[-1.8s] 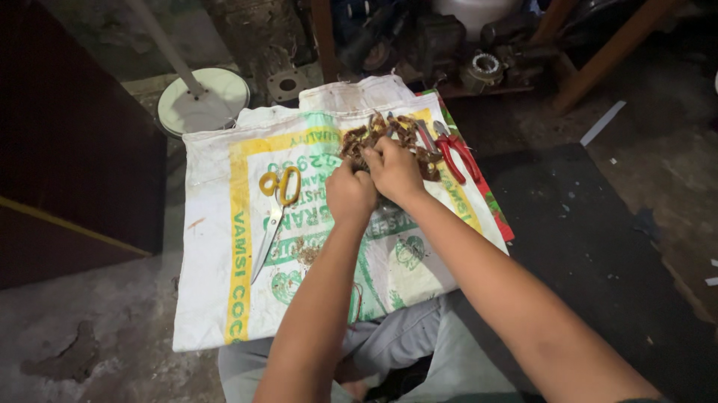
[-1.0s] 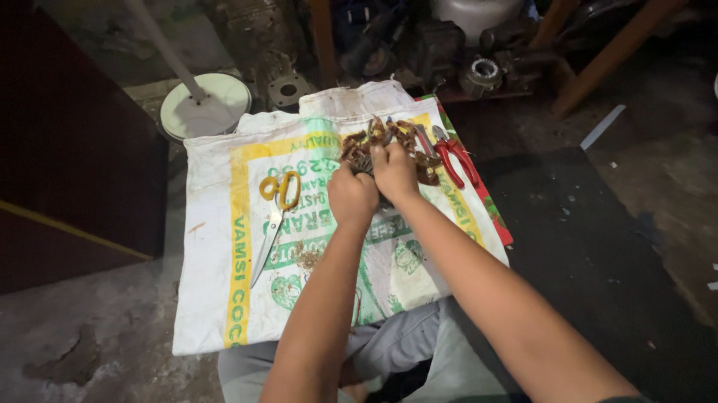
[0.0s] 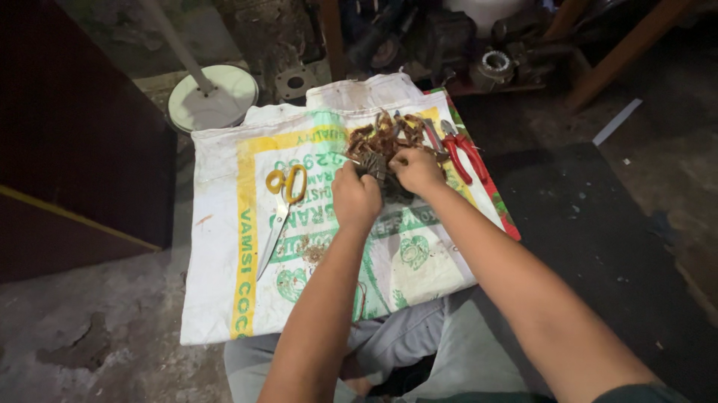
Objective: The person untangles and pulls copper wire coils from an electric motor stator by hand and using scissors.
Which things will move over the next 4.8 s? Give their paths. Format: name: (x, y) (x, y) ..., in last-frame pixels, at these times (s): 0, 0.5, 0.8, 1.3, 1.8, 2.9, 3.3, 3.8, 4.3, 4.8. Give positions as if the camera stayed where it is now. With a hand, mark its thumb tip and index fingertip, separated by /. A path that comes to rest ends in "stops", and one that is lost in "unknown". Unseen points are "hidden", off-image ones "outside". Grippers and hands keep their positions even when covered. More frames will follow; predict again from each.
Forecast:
round dark motor stator: (378, 177) (366, 187) (375, 180) (379, 176) (374, 174) stops
left hand: (366, 177)/(359, 170) (333, 178)/(331, 171) (349, 162)/(346, 171) (356, 144)/(349, 149) (350, 145)/(348, 143) (340, 146)/(340, 146) (342, 148)/(343, 149) (338, 151)/(338, 150) (337, 154)/(338, 155) (347, 153)/(336, 151)
right hand: (389, 159)/(396, 159) (374, 171)/(375, 173) (389, 159)/(383, 149) (386, 138)/(379, 138) (383, 131)/(379, 134) (391, 159)/(392, 139) (387, 167)/(386, 139) (381, 167)/(375, 136) (388, 167)/(390, 146) (389, 171)/(392, 149)

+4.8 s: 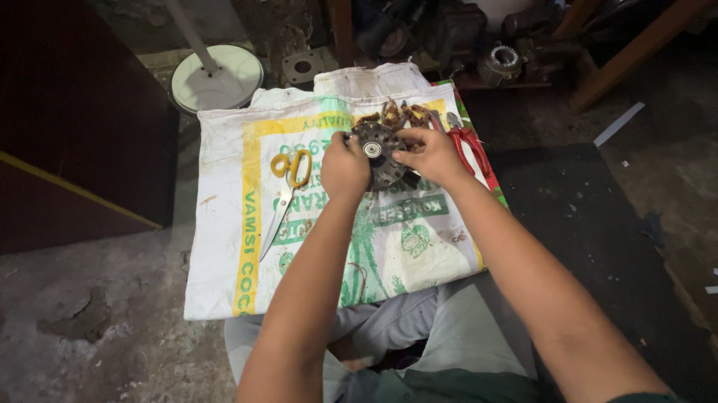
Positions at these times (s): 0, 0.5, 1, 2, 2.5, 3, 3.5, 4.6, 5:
short brown metal rod: (411, 180) hidden hidden hidden hidden (416, 168) (412, 123) (404, 153) (403, 150)
left hand: (353, 138)/(342, 135) (357, 127)/(346, 141) (358, 127)/(347, 139) (359, 121)/(346, 137) (371, 125)/(355, 140) (366, 123)/(348, 138) (365, 125)/(346, 138) (367, 125)/(350, 141) (357, 126)/(341, 142)
right hand: (395, 158)/(399, 136) (385, 123)/(382, 132) (391, 126)/(378, 128) (380, 121)/(377, 130) (388, 121)/(381, 129) (408, 173)/(409, 159) (416, 146)/(416, 130) (409, 160)/(405, 155) (419, 156)/(409, 151)

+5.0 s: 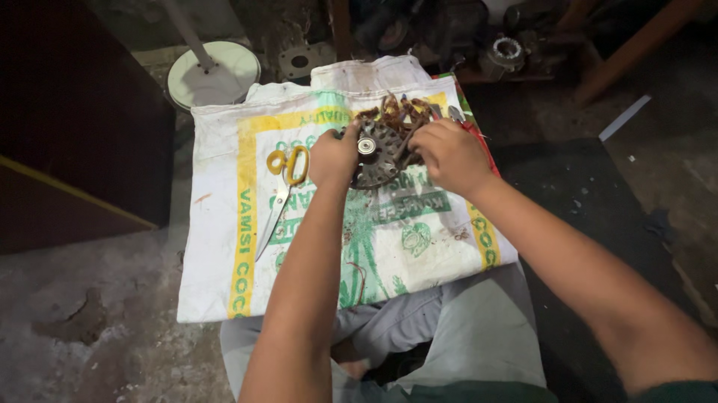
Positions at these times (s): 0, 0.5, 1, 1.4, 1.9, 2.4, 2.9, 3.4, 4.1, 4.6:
short brown metal rod: (405, 146) (389, 147) (381, 161) (401, 145) (387, 160) (397, 162) (394, 158) (398, 142) (412, 160) (405, 151)
left hand: (357, 121)/(340, 138) (360, 117)/(341, 134) (363, 121)/(344, 135) (366, 123)/(350, 139) (366, 123)/(348, 139) (365, 122)/(349, 140) (365, 123)/(348, 138) (365, 124)/(350, 142) (378, 124)/(356, 127) (375, 123)/(354, 133)
right hand: (422, 152)/(412, 146) (392, 195)/(388, 180) (384, 198)/(388, 174) (399, 191)/(398, 174) (394, 192)/(395, 175) (400, 178)/(396, 170) (392, 168)/(392, 157) (394, 146)/(390, 133) (408, 166)/(401, 159) (401, 155)/(400, 145)

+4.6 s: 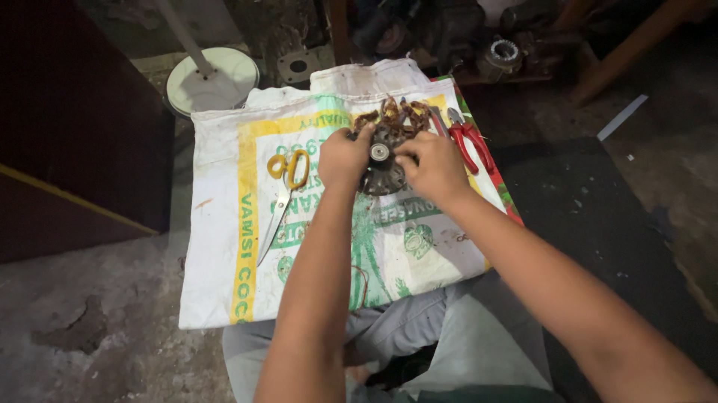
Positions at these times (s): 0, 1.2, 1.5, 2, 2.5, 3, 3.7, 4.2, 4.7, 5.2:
short brown metal rod: (404, 153) (384, 156) (400, 145) (407, 153) (402, 150) (402, 141) (401, 160) (411, 160) (392, 156) (395, 149)
left hand: (373, 126)/(352, 136) (360, 123)/(338, 133) (368, 124)/(351, 140) (363, 125)/(348, 144) (367, 125)/(347, 139) (363, 127)/(347, 143) (358, 129)/(340, 143) stops
right hand: (399, 157)/(398, 148) (388, 182)/(389, 169) (390, 189)/(391, 175) (400, 163)/(396, 160) (407, 160)/(405, 154) (391, 158)/(398, 143) (394, 160)/(394, 156) (402, 165)/(400, 161) (395, 174)/(388, 170) (393, 183)/(390, 174)

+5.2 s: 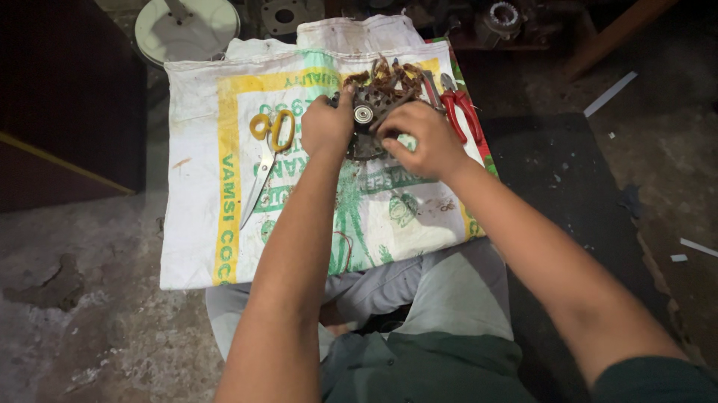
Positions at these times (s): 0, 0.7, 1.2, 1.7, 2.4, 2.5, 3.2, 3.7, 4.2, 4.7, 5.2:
round dark motor stator: (366, 125) (368, 124) (368, 127) (369, 127) (338, 136) (338, 136) (338, 136) (331, 139) (327, 141) (346, 131) (345, 132)
yellow-handled scissors: (267, 159) (267, 159) (267, 159) (267, 159) (271, 133) (272, 129) (292, 81) (369, 142) (394, 166) (431, 165) (422, 168)
short brown metal rod: (390, 113) (401, 123) (392, 121) (423, 112) (419, 132) (421, 132) (415, 128) (422, 135) stops
left hand: (351, 88)/(326, 101) (349, 89)/(329, 104) (349, 91)/(326, 104) (350, 86)/(322, 101) (295, 104)/(293, 113) (285, 141)/(260, 131) (287, 107)/(294, 78) (367, 146)/(389, 138) (331, 142)/(312, 123) (333, 113)/(334, 98) (333, 103)/(331, 96)
right hand: (387, 149)/(384, 140) (407, 142)/(387, 141) (396, 135)/(377, 132) (419, 118)/(414, 107) (412, 142)/(407, 127) (412, 142)/(407, 129) (413, 117)/(402, 114) (411, 139)/(383, 147) (413, 192)/(398, 162) (446, 201)/(443, 170) (436, 196)/(431, 172)

